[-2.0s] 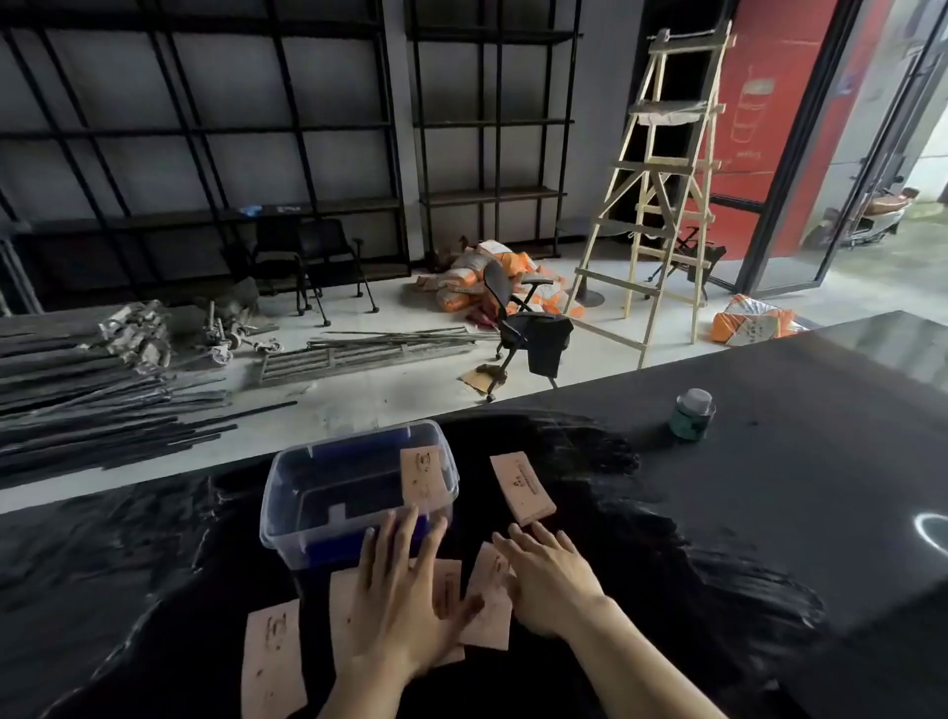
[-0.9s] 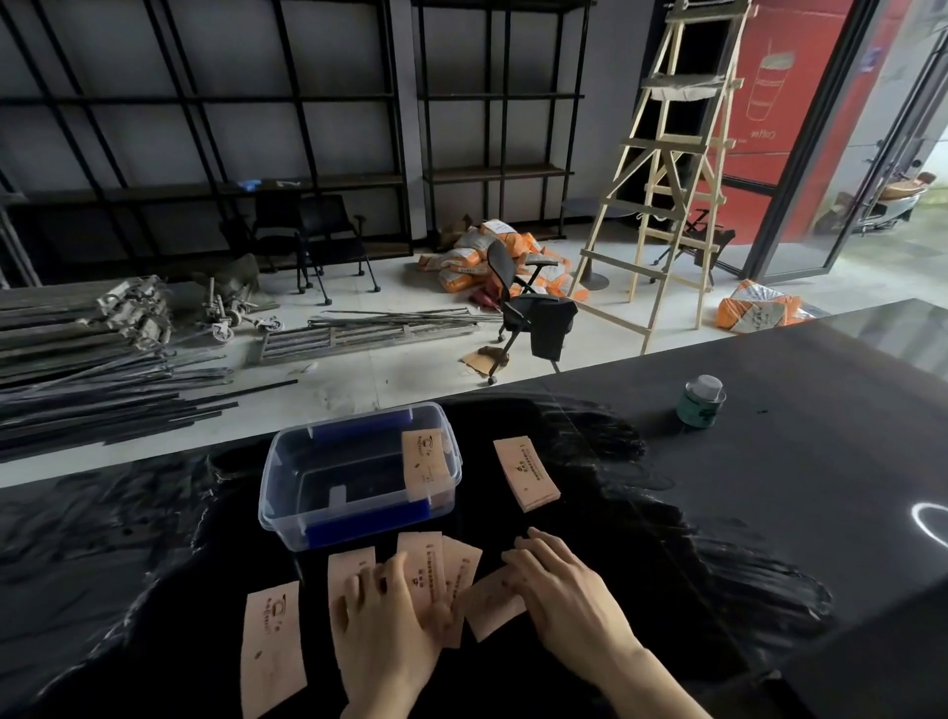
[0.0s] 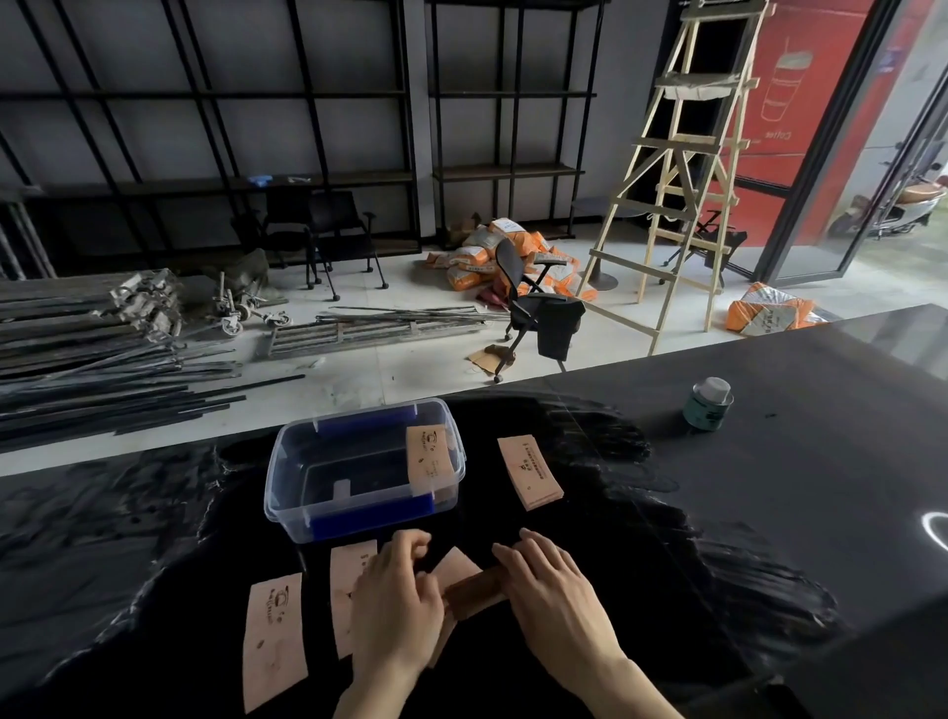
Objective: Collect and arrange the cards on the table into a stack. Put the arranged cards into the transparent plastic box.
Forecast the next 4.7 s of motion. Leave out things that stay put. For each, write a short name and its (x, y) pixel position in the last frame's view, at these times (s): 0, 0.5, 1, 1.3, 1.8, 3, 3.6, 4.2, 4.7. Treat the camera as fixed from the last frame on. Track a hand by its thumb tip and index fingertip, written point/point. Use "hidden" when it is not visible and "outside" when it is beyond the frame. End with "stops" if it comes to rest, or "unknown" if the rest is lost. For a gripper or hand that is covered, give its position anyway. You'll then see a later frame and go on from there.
stack of brown cards: (480, 592) (473, 585) (463, 590) (433, 597) (409, 595) (419, 584) (528, 450) (523, 459) (522, 475)
brown printed card: (353, 596) (353, 596) (360, 580) (375, 581) hidden hidden hidden hidden hidden
brown printed card: (449, 590) (464, 561) hidden hidden hidden hidden hidden hidden hidden
left hand: (434, 565)/(442, 535) (438, 558)/(456, 536) (392, 561)/(372, 542) (377, 607)/(361, 553) (345, 579)/(352, 545) (410, 594)/(427, 553) (528, 457)/(513, 466) (528, 471)/(517, 475) (507, 509)/(506, 465)
right hand: (503, 591)/(494, 547) (503, 587)/(498, 532) (491, 597)/(482, 546) (461, 600)/(451, 551) (442, 612)/(432, 553) (441, 583)/(421, 554) (543, 465)/(543, 446) (541, 455)/(539, 456) (529, 508)/(519, 471)

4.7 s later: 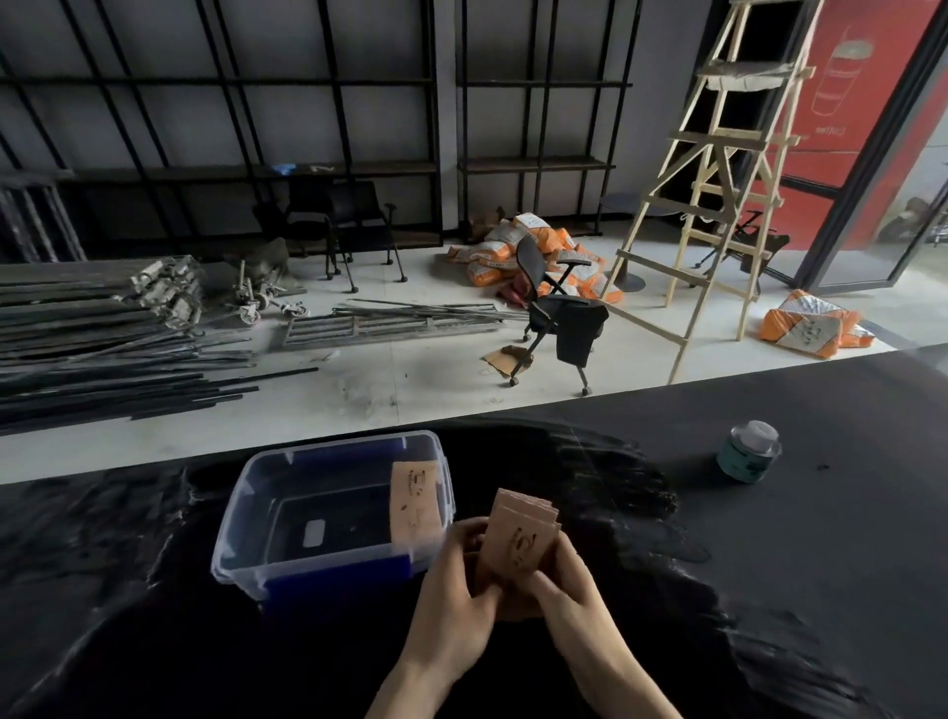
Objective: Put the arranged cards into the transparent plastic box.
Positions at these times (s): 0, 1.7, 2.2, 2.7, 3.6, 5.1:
stack of brown cards: (517, 544) hidden (315, 680) (316, 673) (315, 702) (253, 541)
clear plastic box with blue latches: (336, 517) (336, 517) (336, 517) (336, 517) (336, 517) (315, 578)

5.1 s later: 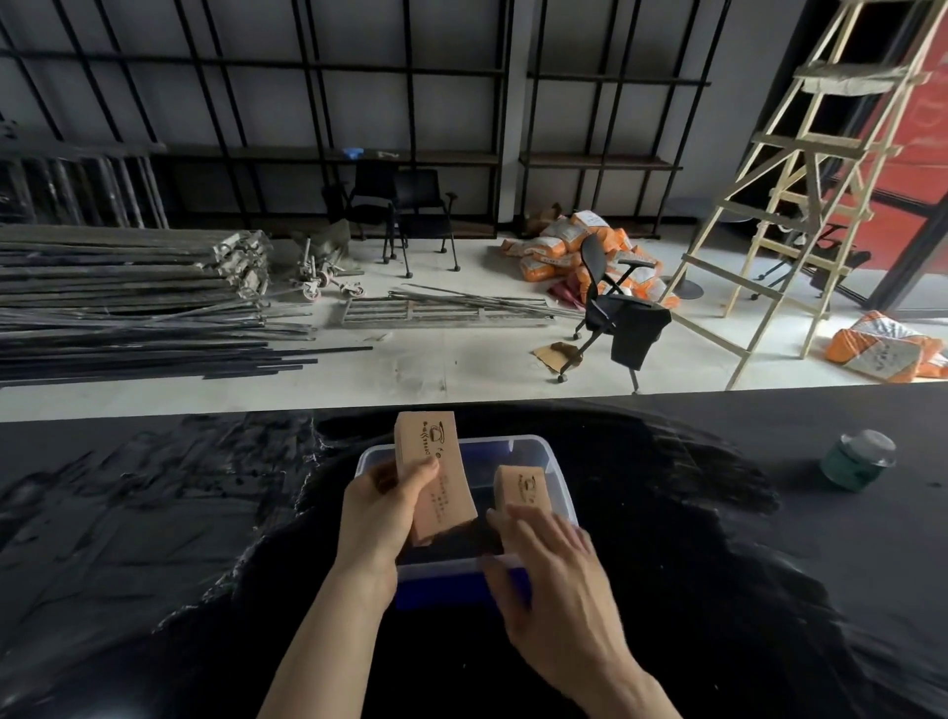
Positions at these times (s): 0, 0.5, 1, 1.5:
stack of brown cards: (434, 474) (472, 502) (483, 516) (494, 515)
left hand: (434, 455)/(431, 457) (477, 487)/(445, 488) (494, 488)/(461, 502) (496, 501)/(476, 505)
right hand: (487, 556)/(488, 506) (586, 533)/(613, 485) (587, 532)/(614, 487) (596, 530)/(611, 488)

